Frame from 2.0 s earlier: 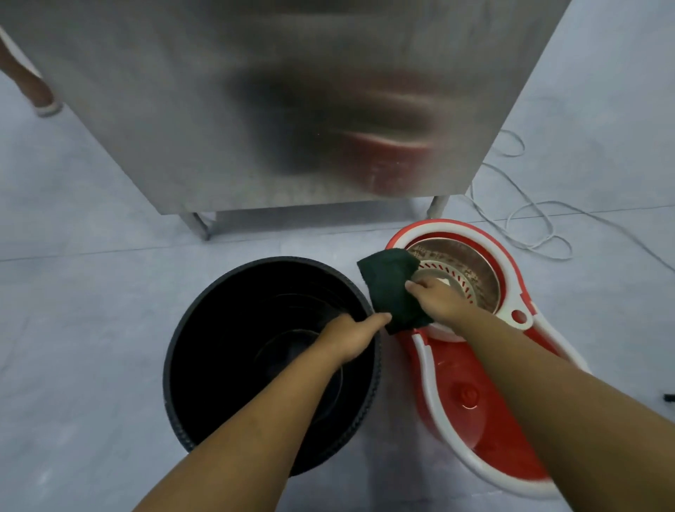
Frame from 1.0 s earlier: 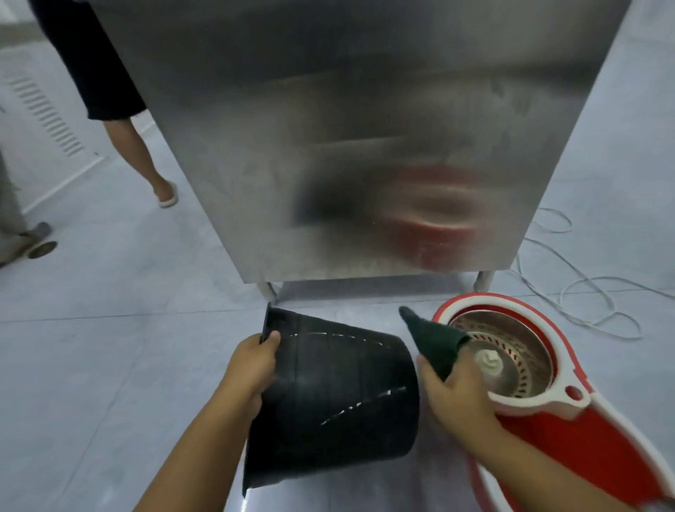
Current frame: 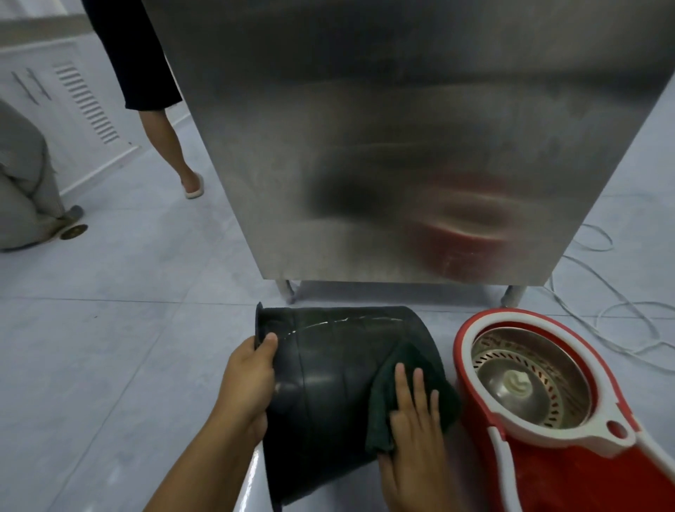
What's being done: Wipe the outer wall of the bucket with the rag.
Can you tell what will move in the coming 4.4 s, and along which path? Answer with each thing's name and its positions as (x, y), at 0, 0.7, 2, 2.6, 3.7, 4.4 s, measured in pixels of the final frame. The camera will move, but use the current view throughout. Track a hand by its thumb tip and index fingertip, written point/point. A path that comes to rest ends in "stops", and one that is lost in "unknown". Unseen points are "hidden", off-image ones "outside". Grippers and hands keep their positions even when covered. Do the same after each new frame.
black plastic bucket: (343, 391) (376, 401) (365, 355) (358, 346) (354, 366) (376, 372)
dark green rag: (409, 399) (431, 359) (460, 360) (468, 376) (430, 378) (437, 347)
left hand: (275, 332)/(292, 335) (336, 346)/(348, 368) (316, 336)/(331, 340) (335, 358)/(328, 326) (286, 318)/(305, 325) (316, 333)/(332, 353)
right hand: (366, 440)/(365, 409) (395, 339)/(394, 307) (462, 335)/(461, 328) (476, 348)/(474, 344) (390, 406)/(379, 368) (407, 346)/(408, 302)

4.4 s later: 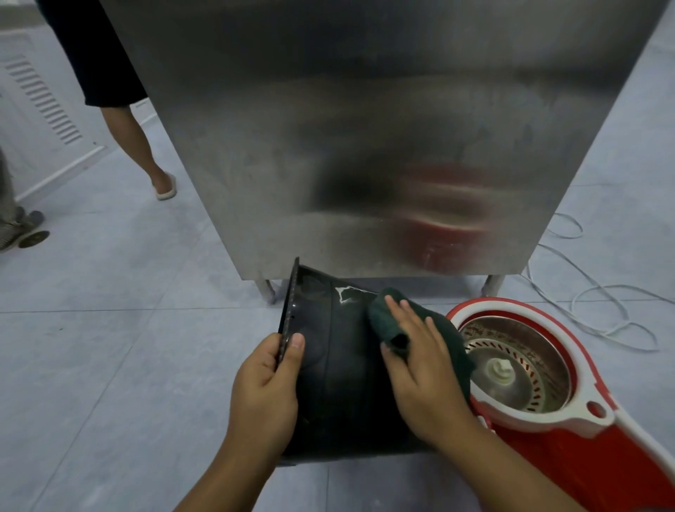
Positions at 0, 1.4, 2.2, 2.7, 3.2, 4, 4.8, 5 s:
black plastic bucket: (361, 369) (346, 357) (354, 334) (368, 363) (362, 354) (356, 351) (355, 370) (359, 356)
dark green rag: (422, 340) (450, 369) (453, 371) (367, 410) (444, 338) (444, 333) (448, 335) (467, 354)
left hand: (295, 332)/(313, 352) (298, 340)/(297, 354) (287, 319)/(307, 333) (289, 323)/(314, 340) (286, 322)/(311, 337) (282, 325)/(306, 339) (323, 343)/(331, 374) (330, 354)/(336, 354)
right hand: (391, 340)/(391, 295) (457, 343)/(451, 341) (461, 348)/(463, 342) (320, 462)/(323, 449) (418, 354)/(431, 305) (420, 358)/(441, 309) (442, 338)/(436, 328) (475, 340)/(470, 342)

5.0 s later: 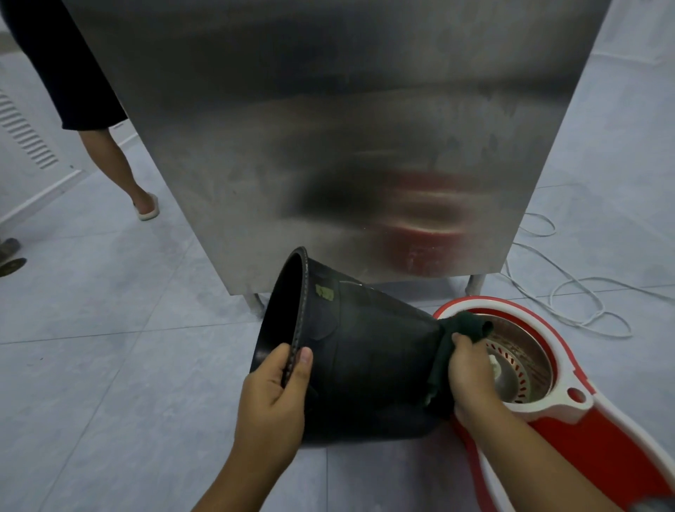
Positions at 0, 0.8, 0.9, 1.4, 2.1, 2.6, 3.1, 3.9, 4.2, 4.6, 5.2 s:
black plastic bucket: (348, 357) (336, 342) (333, 363) (362, 356) (356, 352) (343, 355) (331, 325) (354, 356) (347, 354) (355, 348) (343, 345)
dark green rag: (451, 350) (449, 367) (442, 364) (363, 404) (351, 404) (433, 339) (453, 350) (364, 379) (434, 327) (375, 383) (379, 390)
left hand: (320, 357)/(326, 357) (280, 334)/(294, 337) (263, 328)/(289, 342) (285, 328)/(314, 346) (274, 325)/(306, 334) (276, 335)/(304, 341) (292, 341)/(300, 337) (272, 331)/(303, 339) (269, 328)/(298, 331) (285, 325)/(313, 333) (268, 320)/(295, 322)
right hand: (458, 336)/(454, 338) (461, 342)/(467, 341) (453, 343)/(452, 337) (324, 431)/(316, 408) (305, 440)/(302, 420) (438, 328)/(441, 311) (467, 328)/(459, 321) (323, 425)/(319, 411) (417, 343)/(431, 292) (332, 417)/(330, 405) (340, 430)/(344, 413)

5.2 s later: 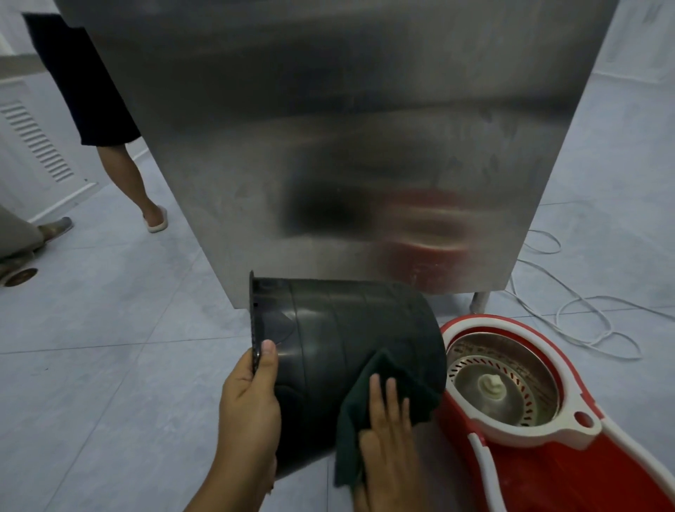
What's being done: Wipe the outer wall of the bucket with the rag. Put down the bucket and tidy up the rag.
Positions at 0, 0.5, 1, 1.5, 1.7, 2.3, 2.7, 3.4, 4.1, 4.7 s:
black plastic bucket: (344, 364) (361, 374) (346, 350) (358, 360) (363, 367) (340, 375) (336, 386) (291, 395) (275, 389) (283, 386)
dark green rag: (380, 410) (435, 337) (467, 379) (420, 389) (390, 398) (392, 392) (384, 371) (368, 432) (408, 396) (418, 391)
left hand: (270, 337)/(297, 340) (306, 350)/(332, 352) (343, 390)/(340, 373) (284, 341)/(313, 349) (294, 345)/(322, 352) (272, 347)/(298, 353) (314, 358)/(324, 381) (341, 396)/(339, 401) (336, 409)/(334, 400) (360, 411)/(350, 383)
right hand: (340, 450)/(344, 433) (419, 340)/(419, 304) (472, 357)/(473, 362) (383, 394)/(404, 349) (341, 427)/(335, 417) (353, 424)/(342, 400) (360, 373)/(366, 325) (377, 410)/(367, 401) (433, 369)/(422, 362) (441, 362)/(430, 356)

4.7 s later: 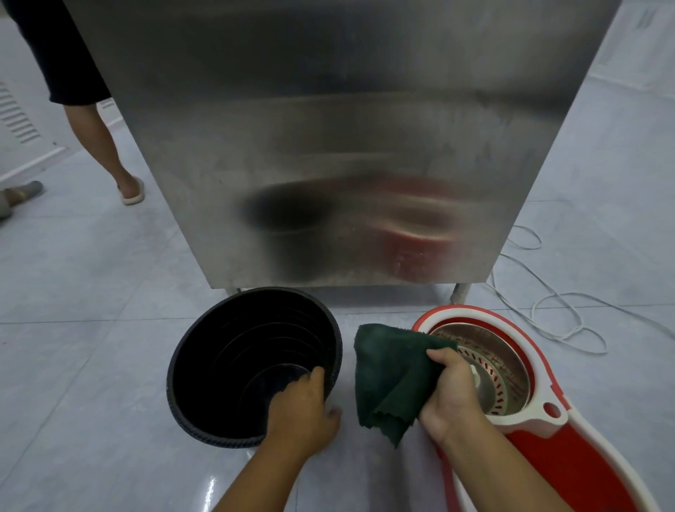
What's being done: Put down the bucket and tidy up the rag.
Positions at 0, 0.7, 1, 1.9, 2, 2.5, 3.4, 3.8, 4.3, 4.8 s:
dark green rag: (394, 378) (389, 373) (374, 358) (368, 360) (372, 358) (377, 350) (380, 346) (403, 346) (437, 338) (425, 362)
left hand: (335, 397)/(327, 368) (356, 342)/(339, 359) (348, 323)/(334, 333) (341, 319)/(325, 331) (343, 323)/(328, 333) (349, 340)/(347, 319) (338, 297)/(340, 316) (365, 325)/(358, 294) (410, 340)/(405, 311) (401, 372)/(392, 333)
right hand: (420, 351)/(409, 344) (406, 353)/(386, 346) (402, 360)/(391, 343) (412, 318)/(383, 326) (405, 323)/(388, 326) (412, 325)/(407, 325) (421, 324)/(410, 299) (429, 338)/(427, 294) (463, 342)/(444, 308) (449, 370)/(436, 328)

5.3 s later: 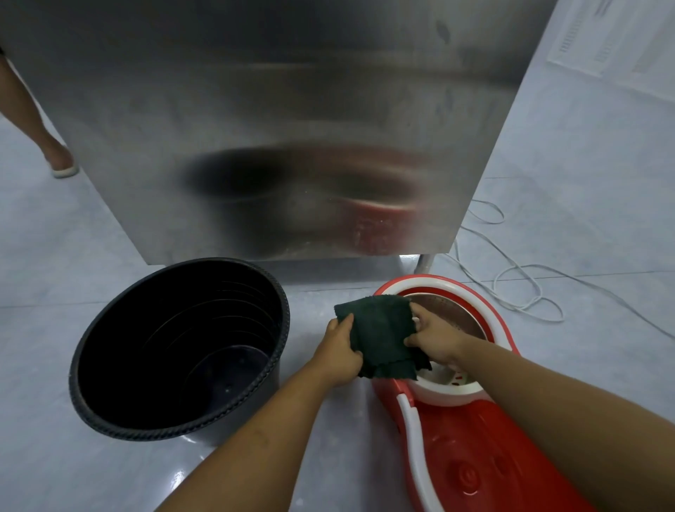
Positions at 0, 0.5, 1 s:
left hand: (358, 353)/(350, 310) (367, 327)/(353, 296) (369, 330)/(352, 296)
right hand: (405, 344)/(400, 305) (386, 326)/(389, 293) (385, 321)/(387, 289)

